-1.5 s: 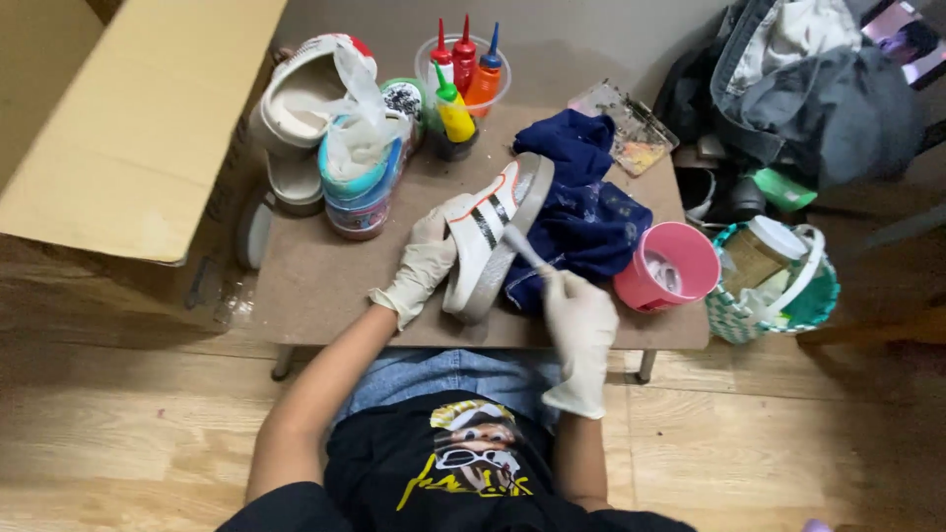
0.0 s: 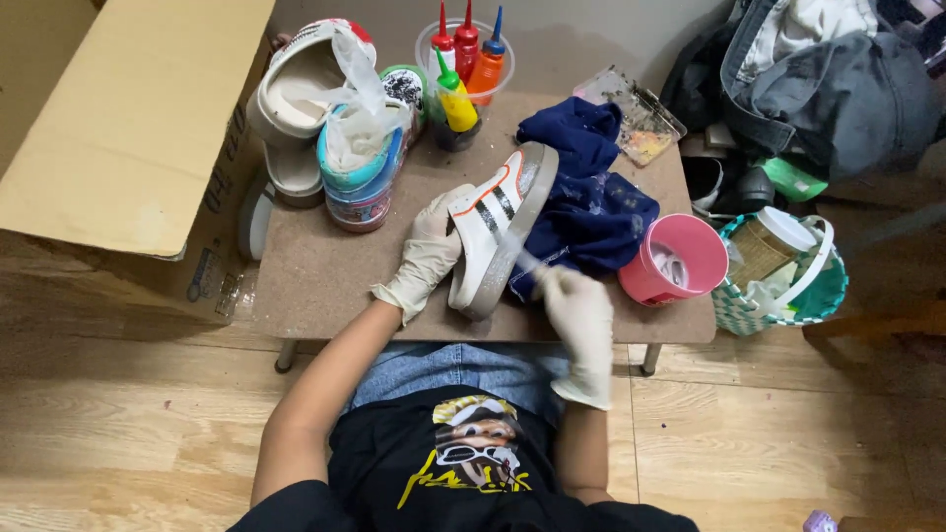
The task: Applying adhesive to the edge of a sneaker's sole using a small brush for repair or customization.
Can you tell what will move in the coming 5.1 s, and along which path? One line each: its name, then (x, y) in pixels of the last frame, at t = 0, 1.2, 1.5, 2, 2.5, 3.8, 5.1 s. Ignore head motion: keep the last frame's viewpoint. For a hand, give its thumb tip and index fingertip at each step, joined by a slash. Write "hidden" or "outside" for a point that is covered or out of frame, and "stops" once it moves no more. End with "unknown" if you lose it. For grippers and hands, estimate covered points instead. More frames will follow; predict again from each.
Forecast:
white sneaker with black stripes and orange trim: (500, 229) (511, 239) stops
small white toothbrush: (525, 260) (520, 253) (525, 249) (547, 229) (545, 224) (550, 245) (546, 270)
left hand: (467, 212)/(473, 186) (479, 229)/(498, 199) (483, 240)/(504, 202) (486, 239)/(506, 201) (485, 237)/(504, 203) (483, 236)/(502, 200) (476, 232)/(497, 200)
right hand: (536, 270)/(537, 283) (532, 269)/(529, 286) (538, 260)/(537, 265) (563, 252)/(554, 264) (555, 242)/(551, 249) (566, 265)/(563, 270) (559, 287)/(549, 292)

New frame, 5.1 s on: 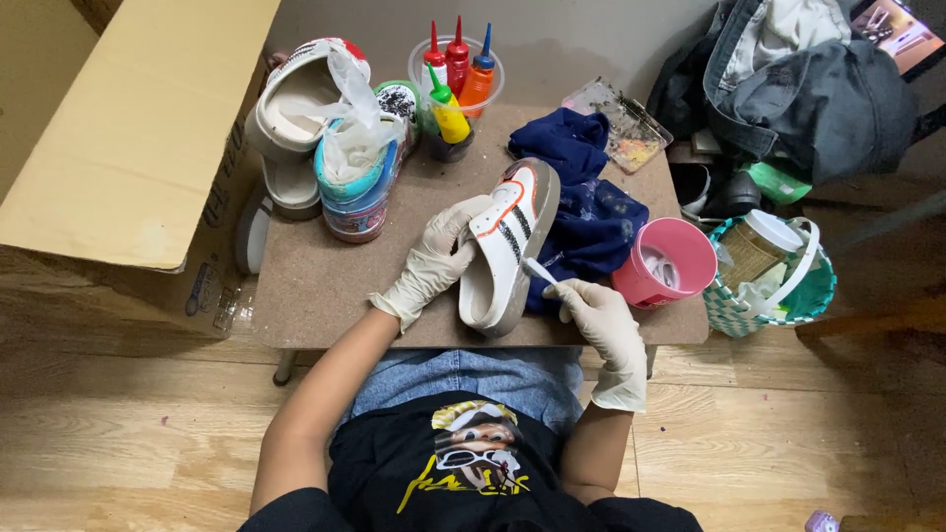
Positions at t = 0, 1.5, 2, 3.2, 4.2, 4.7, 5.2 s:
small white toothbrush: (542, 273) (525, 278) (521, 292) (517, 302) (531, 281) (534, 264) (536, 244)
left hand: (473, 238)/(493, 206) (463, 226)/(464, 209) (462, 231)/(462, 209) (465, 231)/(464, 204) stops
right hand: (556, 290)/(546, 295) (534, 293)/(531, 299) (538, 305)/(532, 313) (531, 312)/(528, 321) (540, 293)/(543, 295) (542, 273)/(540, 278) (544, 259)/(544, 266)

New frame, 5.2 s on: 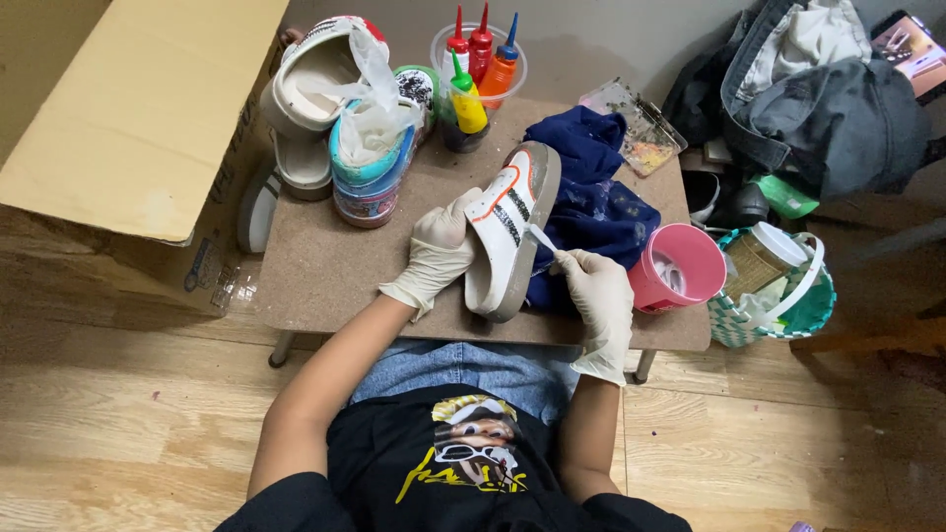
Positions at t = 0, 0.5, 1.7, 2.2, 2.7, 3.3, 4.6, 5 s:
white sneaker with black stripes and orange trim: (510, 231) (507, 231) (506, 231) (509, 232) (505, 229) (491, 223) stops
small white toothbrush: (545, 241) (569, 232) (538, 239) (552, 220) (563, 232) (542, 232) (508, 237) (495, 261)
left hand: (474, 219)/(476, 193) (475, 219)/(476, 195) (477, 216)/(477, 198) (473, 217)/(479, 200) (475, 215)/(477, 193) (452, 200)/(457, 182) (463, 181)/(458, 197) (464, 178)/(459, 195)
right hand: (553, 256)/(552, 263) (579, 248)/(568, 254) (553, 256)/(554, 252) (562, 237)/(554, 238) (566, 256)/(552, 273) (548, 249)/(532, 275) (518, 258)/(510, 282) (505, 278)/(508, 277)

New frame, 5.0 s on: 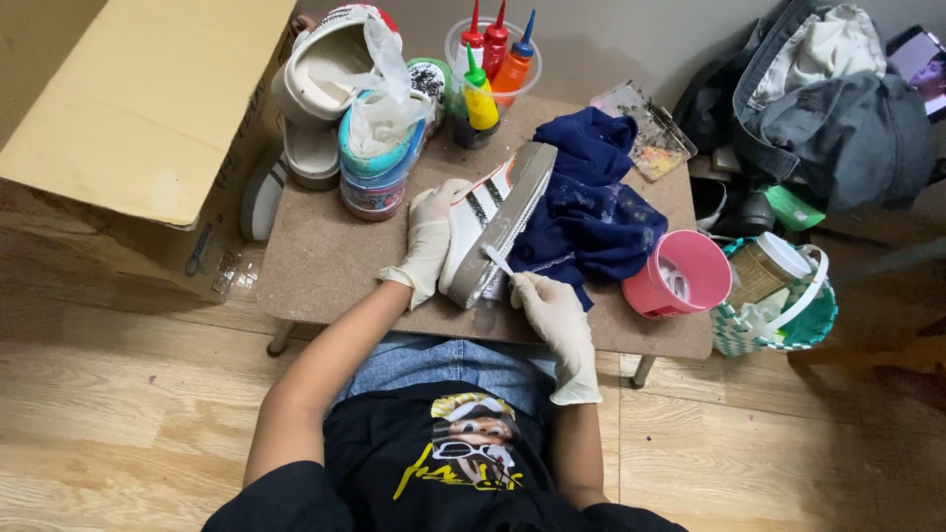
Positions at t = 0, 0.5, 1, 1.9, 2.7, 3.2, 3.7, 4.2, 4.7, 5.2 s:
white sneaker with black stripes and orange trim: (495, 222) (511, 234) (516, 243) (525, 248) stops
small white toothbrush: (501, 263) (548, 260) (527, 291) (563, 260) (550, 248) (553, 247) (546, 252) (531, 262) (531, 264) (530, 270)
left hand: (474, 178)/(468, 195) (478, 188)/(492, 197) (488, 206)/(492, 199) (503, 249)/(507, 220) (507, 271)/(503, 260) (492, 259)/(481, 259) (493, 257)/(481, 258) (429, 275)/(416, 278) (419, 282)/(406, 286) (502, 254)/(485, 260)
right hand: (511, 280)/(513, 280) (558, 276)/(561, 283) (536, 305)/(535, 315) (571, 273)/(566, 286) (556, 268)/(550, 277) (560, 264)/(552, 272) (554, 271)/(545, 282) (543, 276)/(539, 279) (540, 271)/(536, 278) (539, 278)/(536, 305)

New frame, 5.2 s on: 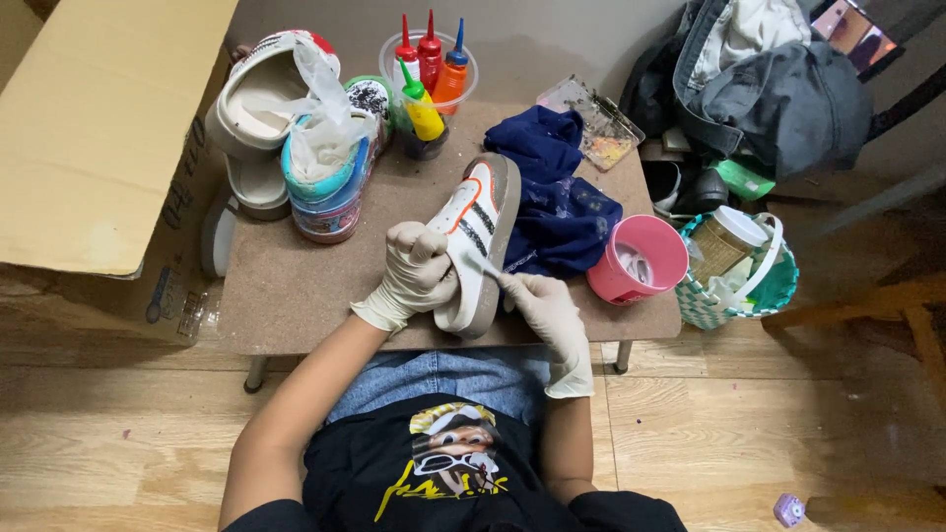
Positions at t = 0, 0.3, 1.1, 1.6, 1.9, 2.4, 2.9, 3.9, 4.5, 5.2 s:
small white toothbrush: (489, 269) (496, 258) (503, 262) (508, 257) (507, 256) (507, 252) (502, 268) (507, 259) (519, 262) (522, 265)
left hand: (456, 257)/(441, 265) (459, 259)/(443, 269) (466, 262)/(463, 262) (470, 270)/(463, 272) stops
right hand: (499, 275)/(501, 303) (507, 270)/(508, 299) (517, 271)/(517, 304) (519, 267)/(522, 302) (521, 268)/(520, 296) (518, 267)/(510, 280) (508, 276)/(508, 299) (517, 267)/(512, 273) (515, 267)/(540, 215) (506, 286)/(535, 226)

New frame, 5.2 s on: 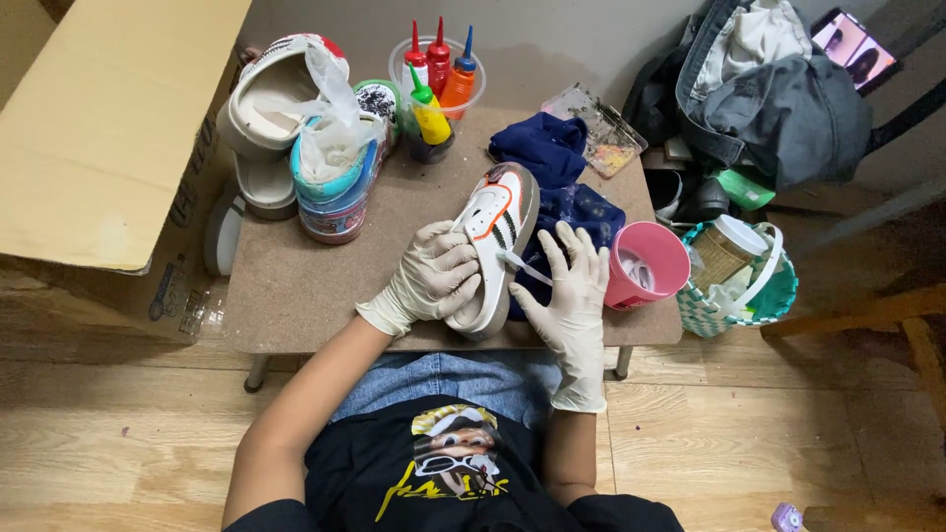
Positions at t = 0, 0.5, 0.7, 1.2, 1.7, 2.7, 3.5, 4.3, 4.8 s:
right hand: (511, 290)/(541, 231) (509, 294)/(639, 235) (522, 284)/(624, 235) (599, 266)/(588, 257) (649, 316)/(595, 321) (656, 301)/(595, 322) (588, 300)/(646, 330) (539, 290)/(572, 233) (538, 283)/(548, 256)

